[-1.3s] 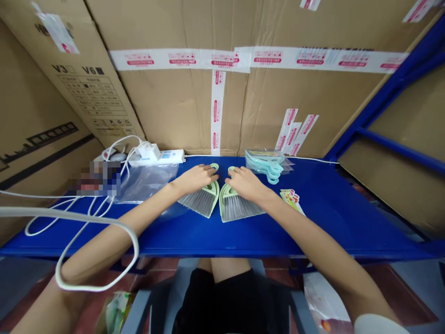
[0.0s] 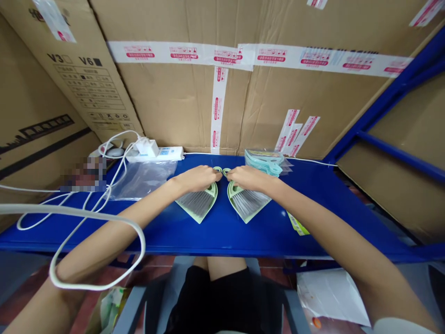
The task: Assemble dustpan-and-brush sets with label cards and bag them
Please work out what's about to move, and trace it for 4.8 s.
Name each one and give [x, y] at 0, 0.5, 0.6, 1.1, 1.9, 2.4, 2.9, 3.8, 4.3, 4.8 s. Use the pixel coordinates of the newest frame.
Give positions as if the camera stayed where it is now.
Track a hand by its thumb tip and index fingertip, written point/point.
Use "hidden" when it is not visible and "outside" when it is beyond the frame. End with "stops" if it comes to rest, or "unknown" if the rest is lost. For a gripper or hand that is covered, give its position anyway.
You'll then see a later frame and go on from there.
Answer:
light green dustpan: [204, 199] [206, 198] [206, 200] [205, 203] [207, 206] [207, 209] [209, 207] [208, 212] [202, 203] [204, 202]
green hand brush with grey bristles: [199, 198] [199, 196] [198, 198] [197, 200] [198, 203] [198, 206] [200, 204] [200, 202] [253, 192] [256, 206]
left hand: [209, 178]/[217, 181] [220, 183]/[219, 177] [221, 183]/[218, 178] [220, 184]/[217, 177] [222, 187]/[217, 180] [223, 188]/[216, 181] [213, 181]/[213, 176] [186, 180]/[194, 184] [191, 186]/[199, 184] [208, 171]/[213, 169]
right hand: [238, 179]/[231, 182] [225, 180]/[227, 178] [226, 180]/[228, 179] [227, 183]/[230, 178] [226, 180]/[230, 179] [226, 177]/[229, 179] [228, 174]/[233, 173] [201, 182]/[200, 185] [244, 171]/[244, 173] [244, 187]/[240, 179]

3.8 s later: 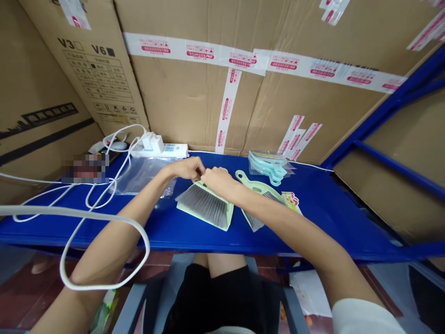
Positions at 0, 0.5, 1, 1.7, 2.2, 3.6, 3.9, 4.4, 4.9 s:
light green dustpan: [214, 210] [208, 200] [211, 199] [216, 205] [216, 205] [216, 205] [209, 195] [220, 199] [218, 203]
light green dustpan: [259, 197] [259, 197] [259, 197] [250, 203] [252, 204] [218, 208] [219, 210] [224, 196] [221, 200]
green hand brush with grey bristles: [207, 199] [261, 192] [262, 206] [266, 210] [266, 209] [272, 167] [256, 158] [256, 146] [259, 147]
green hand brush with grey bristles: [259, 200] [259, 200] [259, 200] [261, 211] [263, 210] [275, 160] [263, 153] [269, 140] [270, 142]
left hand: [194, 177]/[201, 182] [199, 183]/[206, 181] [216, 169]/[220, 168] [244, 204]/[240, 201] [244, 203]/[239, 200] [208, 183]/[211, 180] [218, 187]/[217, 175] [219, 180]/[224, 176] [218, 184]/[228, 183]
right hand: [209, 179]/[207, 183] [252, 171]/[252, 173] [250, 187]/[246, 179] [244, 187]/[237, 178] [244, 188]/[234, 176] [254, 136]/[256, 135] [251, 130]/[257, 126] [260, 123]/[268, 115] [259, 131]/[271, 111]

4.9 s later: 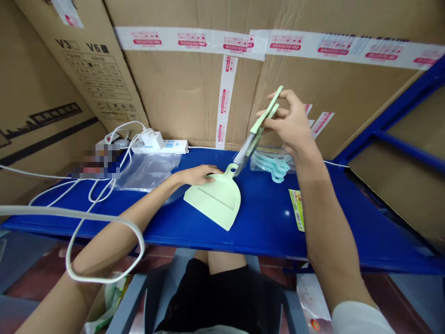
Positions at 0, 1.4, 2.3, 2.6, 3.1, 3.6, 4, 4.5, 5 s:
light green dustpan: [214, 199] [231, 162] [205, 153] [206, 154] [198, 151] stops
light green dustpan: [215, 197] [231, 160] [205, 151] [206, 152] [199, 149] stops
green hand brush with grey bristles: [255, 139] [254, 136] [252, 144] [248, 149] [232, 168] [236, 167] stops
green hand brush with grey bristles: [254, 131] [246, 118] [239, 124] [235, 133] [216, 152] [223, 154] [225, 157] [228, 161] [229, 159]
left hand: [214, 180]/[226, 179] [233, 183]/[237, 182] [205, 171]/[201, 173] [214, 162]/[210, 145] [223, 162]/[219, 150] [224, 160]/[226, 159] [225, 161]/[227, 152] [226, 170]/[226, 160] [224, 169]/[225, 160]
right hand: [253, 121]/[267, 98] [260, 101]/[267, 95] [247, 112]/[258, 96] [242, 117]/[247, 103] [219, 140]/[217, 122] [238, 147]/[225, 126] [239, 142]/[230, 134] [256, 132]/[258, 127] [256, 167]/[251, 158]

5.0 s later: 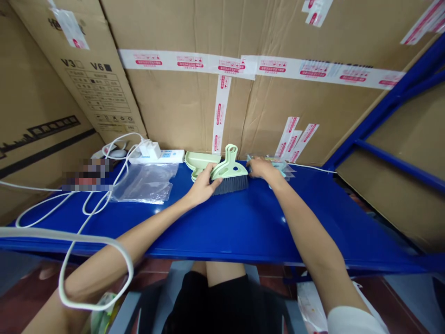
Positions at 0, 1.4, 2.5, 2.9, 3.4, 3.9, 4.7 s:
green hand brush with grey bristles: [232, 173] [240, 167] [233, 167] stops
green hand brush with grey bristles: [225, 169] [240, 165] [233, 165] stops
left hand: [221, 178]/[221, 170] [209, 181]/[208, 168] stops
right hand: [251, 175]/[246, 166] [239, 178]/[233, 175] [229, 184]/[225, 177] [230, 186]/[234, 165] [229, 188]/[225, 177] stops

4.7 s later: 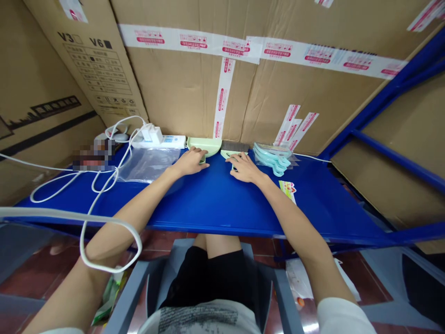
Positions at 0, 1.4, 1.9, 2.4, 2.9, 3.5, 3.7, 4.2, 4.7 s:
bagged light blue dustpan-and-brush sets: [273, 158] [268, 155] [267, 154] [276, 140] [252, 144] [249, 148] [249, 148] [248, 151] [248, 156]
yellow-green label card: hidden hidden hidden hidden [235, 151] [229, 150] [231, 150] [239, 156] [229, 160]
yellow-green label card: hidden hidden hidden hidden [235, 132] [233, 131] [232, 129] [234, 134] [235, 141]
left hand: [208, 164]/[208, 153] [206, 152]/[208, 150] [206, 151]/[208, 149] [204, 148]/[208, 147] [217, 156]/[223, 143] [220, 153]/[222, 155] [220, 155]/[224, 156] [220, 162]/[222, 159] [219, 161]/[223, 155]
right hand: [232, 170]/[226, 162] [268, 166]/[272, 157] [271, 159]/[275, 154] [291, 143]/[292, 138] [276, 143]/[280, 137] [273, 145]/[276, 140] [273, 144]/[275, 140] [268, 144]/[270, 141] [270, 145]/[272, 142]

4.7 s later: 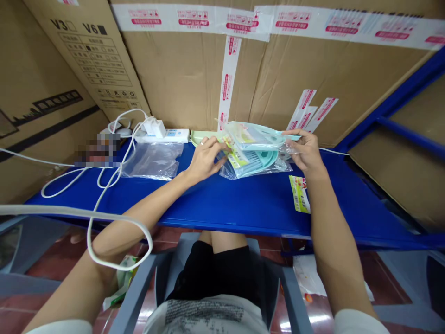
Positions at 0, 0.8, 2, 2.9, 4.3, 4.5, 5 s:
bagged light blue dustpan-and-brush sets: [255, 149] [259, 156] [261, 146] [239, 175] [232, 186] stops
yellow-green label card: [234, 154] [223, 161] [214, 154] [198, 138] [237, 156] stops
yellow-green label card: [241, 134] [241, 147] [237, 134] [197, 133] [238, 151] [237, 151] [233, 152]
left hand: [223, 155]/[228, 148] [224, 158]/[236, 148] [218, 150]/[225, 149] [199, 130]/[197, 132] [226, 160]/[232, 142] [233, 162]/[234, 144] [230, 156]/[234, 143]
right hand: [280, 137]/[283, 134] [282, 148]/[285, 140] [289, 144]/[292, 136] [263, 161]/[261, 152] [248, 152]/[246, 146] [250, 150]/[247, 145] [240, 162]/[239, 155]

